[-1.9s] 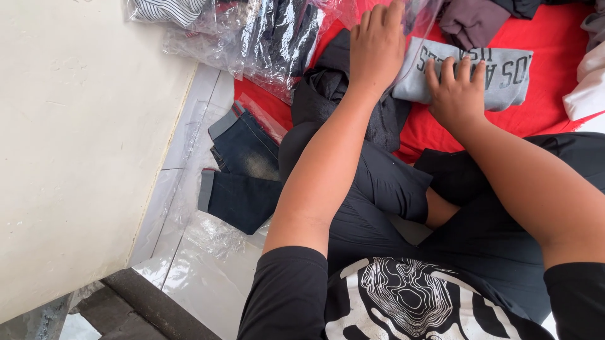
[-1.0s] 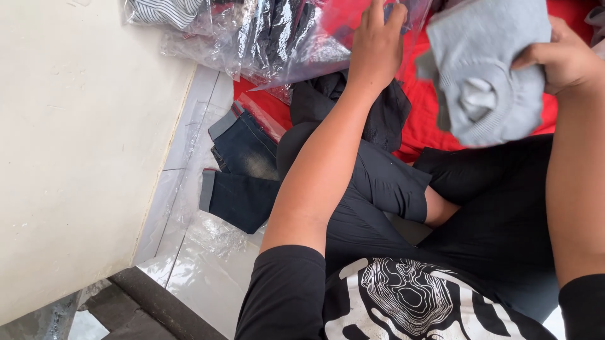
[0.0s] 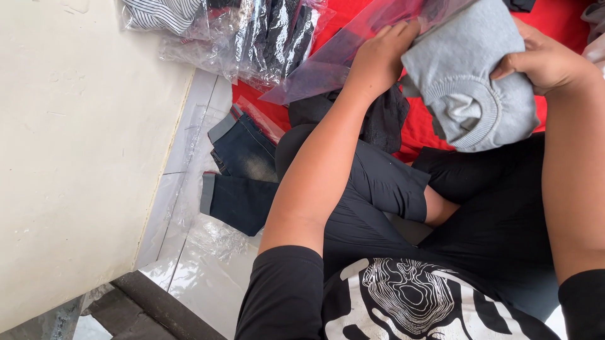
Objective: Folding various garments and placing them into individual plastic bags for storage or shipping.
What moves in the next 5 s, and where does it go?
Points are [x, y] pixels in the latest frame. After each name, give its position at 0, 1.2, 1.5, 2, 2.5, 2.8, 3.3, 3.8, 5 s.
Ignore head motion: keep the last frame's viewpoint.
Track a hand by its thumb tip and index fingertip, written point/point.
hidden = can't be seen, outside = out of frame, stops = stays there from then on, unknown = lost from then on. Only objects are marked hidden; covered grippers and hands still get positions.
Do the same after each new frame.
grey Los Angeles sweatshirt: [468, 77] [465, 71] [466, 70] [473, 66] [470, 72] [470, 68] [460, 68] [480, 56] [436, 21]
clear plastic bag: [350, 45] [337, 33] [411, 7] [429, 16] [432, 13] [420, 14] [394, 14] [415, 20] [451, 20]
left hand: [405, 52]/[417, 25] [403, 24]/[401, 10] [409, 21]/[399, 4] [407, 38]/[429, 14] [423, 48]/[450, 38] [414, 28]/[392, 11] [401, 24]/[408, 14] [414, 41]/[408, 24] [377, 24]/[398, 44]
right hand: [504, 77]/[481, 16] [497, 69]/[479, 32] [494, 54]/[481, 37] [500, 41]/[486, 25] [490, 50]/[490, 14] [500, 43]/outside [492, 43]/outside [524, 15]/outside [516, 1]/[528, 1]

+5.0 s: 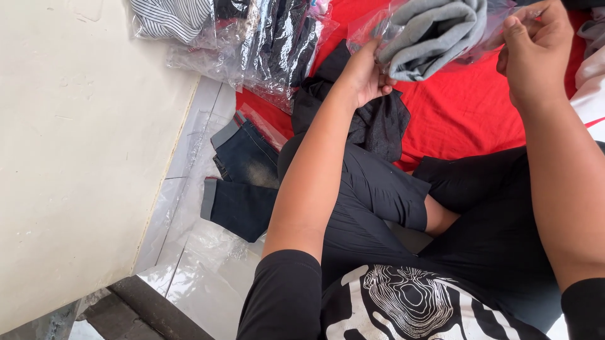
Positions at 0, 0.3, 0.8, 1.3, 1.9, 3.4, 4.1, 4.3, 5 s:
grey Los Angeles sweatshirt: [435, 36] [439, 34] [436, 33] [432, 32] [434, 46] [428, 58] [444, 55] [439, 56] [424, 61]
clear plastic bag: [449, 36] [453, 35] [453, 34] [451, 36] [450, 48] [468, 43] [480, 43] [475, 43] [458, 44]
left hand: [378, 38]/[398, 57] [379, 30]/[403, 55] [381, 36]/[385, 53] [371, 31]/[384, 45] [372, 40]/[367, 64] [400, 49]/[410, 34] [418, 85]/[446, 64] [410, 62]/[424, 39] [396, 60]/[387, 42]
right hand: [511, 19]/[522, 19] [518, 25]/[527, 25] [540, 12]/[544, 12] [548, 9]/outside [556, 20]/[551, 7] [568, 21]/[563, 27] [562, 12]/[557, 18] [565, 11]/[561, 10] [551, 4]/[552, 4]

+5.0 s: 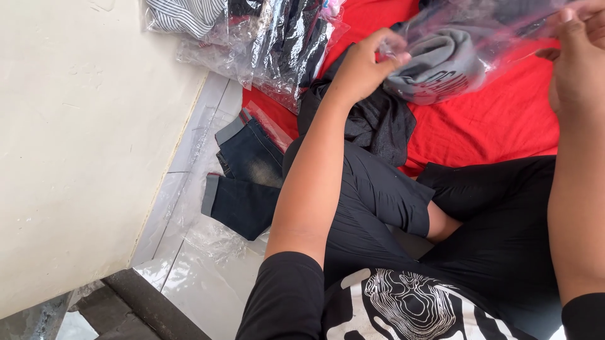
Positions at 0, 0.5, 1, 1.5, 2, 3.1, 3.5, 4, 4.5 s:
grey Los Angeles sweatshirt: [437, 64] [436, 65] [433, 76] [425, 75] [429, 77] [451, 74] [457, 70] [461, 71] [463, 72]
clear plastic bag: [473, 49] [467, 50] [463, 53] [468, 49] [463, 55] [467, 71] [471, 69] [476, 70] [480, 72]
left hand: [409, 61]/[400, 43] [404, 33]/[396, 46] [402, 41]/[397, 43] [402, 37]/[400, 38] [399, 45]/[401, 62] [431, 108]/[436, 29] [430, 105]/[438, 43] [434, 107]/[438, 55] [435, 93]/[437, 58]
right hand: [568, 15]/[569, 15] [574, 7]/[567, 13] [565, 15]/[589, 10] [427, 91]/[427, 44] [436, 103]/[432, 48] [458, 99]/[464, 42] [475, 100]/[483, 39] [480, 100]/[488, 44] [512, 97]/[534, 47]

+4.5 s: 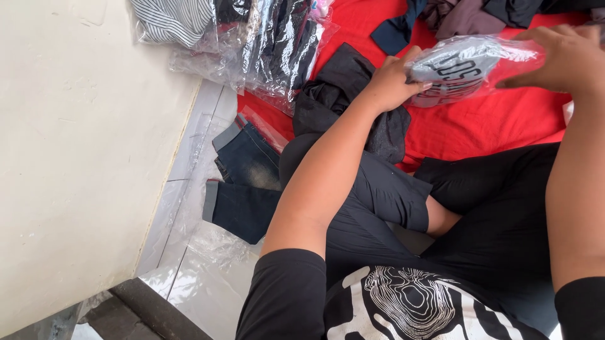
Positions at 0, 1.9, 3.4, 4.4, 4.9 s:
grey Los Angeles sweatshirt: [454, 66] [162, 38] [175, 42] stops
clear plastic bag: [470, 66] [162, 41] [174, 45] stops
left hand: [427, 88]/[426, 54] [199, 8]/[226, 10] [421, 113]/[414, 96] [424, 117]/[414, 106] [424, 119]/[415, 107]
right hand: [504, 89]/[523, 38] [536, 33]/[539, 28] [463, 92]/[461, 78] [461, 81]/[458, 52] [459, 64]/[487, 35]

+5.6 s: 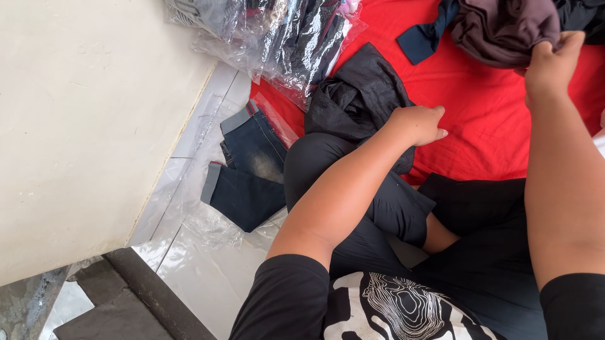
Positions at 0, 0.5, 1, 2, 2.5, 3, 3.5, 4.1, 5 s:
mauve garment: [506, 30] [519, 33] [545, 69] [503, 76] [503, 85] [513, 71] [481, 107] [480, 105] [491, 72]
left hand: [443, 131]/[433, 118] [441, 129]/[433, 112] [455, 119]/[449, 100] [486, 123]/[467, 80] [470, 78]/[467, 71] [437, 45]/[442, 39] [464, 61]/[463, 71] [467, 67]/[468, 81] [361, 16]/[376, 26]
right hand: [544, 46]/[550, 36] [560, 42]/[565, 18] [604, 50]/[597, 21] [524, 70]/[518, 47] [531, 69]/[529, 56] [579, 65]/[571, 53] [530, 64]/[545, 43] [498, 71]/[500, 70] outside

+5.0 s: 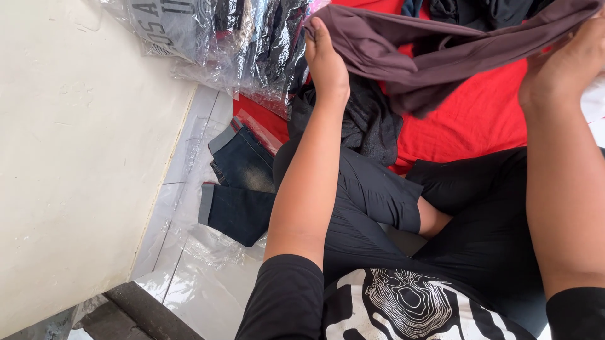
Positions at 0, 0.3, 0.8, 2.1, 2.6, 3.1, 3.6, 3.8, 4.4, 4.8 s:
mauve garment: [435, 59] [434, 62] [411, 83] [420, 77] [418, 79] [404, 73] [395, 75] [437, 70] [475, 78] [459, 73]
left hand: [316, 24]/[334, 31] [302, 28]/[319, 20] [359, 24]/[383, 23] [387, 59]/[385, 42] [428, 79]/[426, 75] [418, 74]/[416, 67] [393, 92]/[392, 75] [382, 93]/[383, 73] [446, 105]/[450, 52] [412, 57]/[409, 53]
right hand: [586, 18]/[571, 13] outside/[578, 4] [426, 92]/[446, 35] unknown

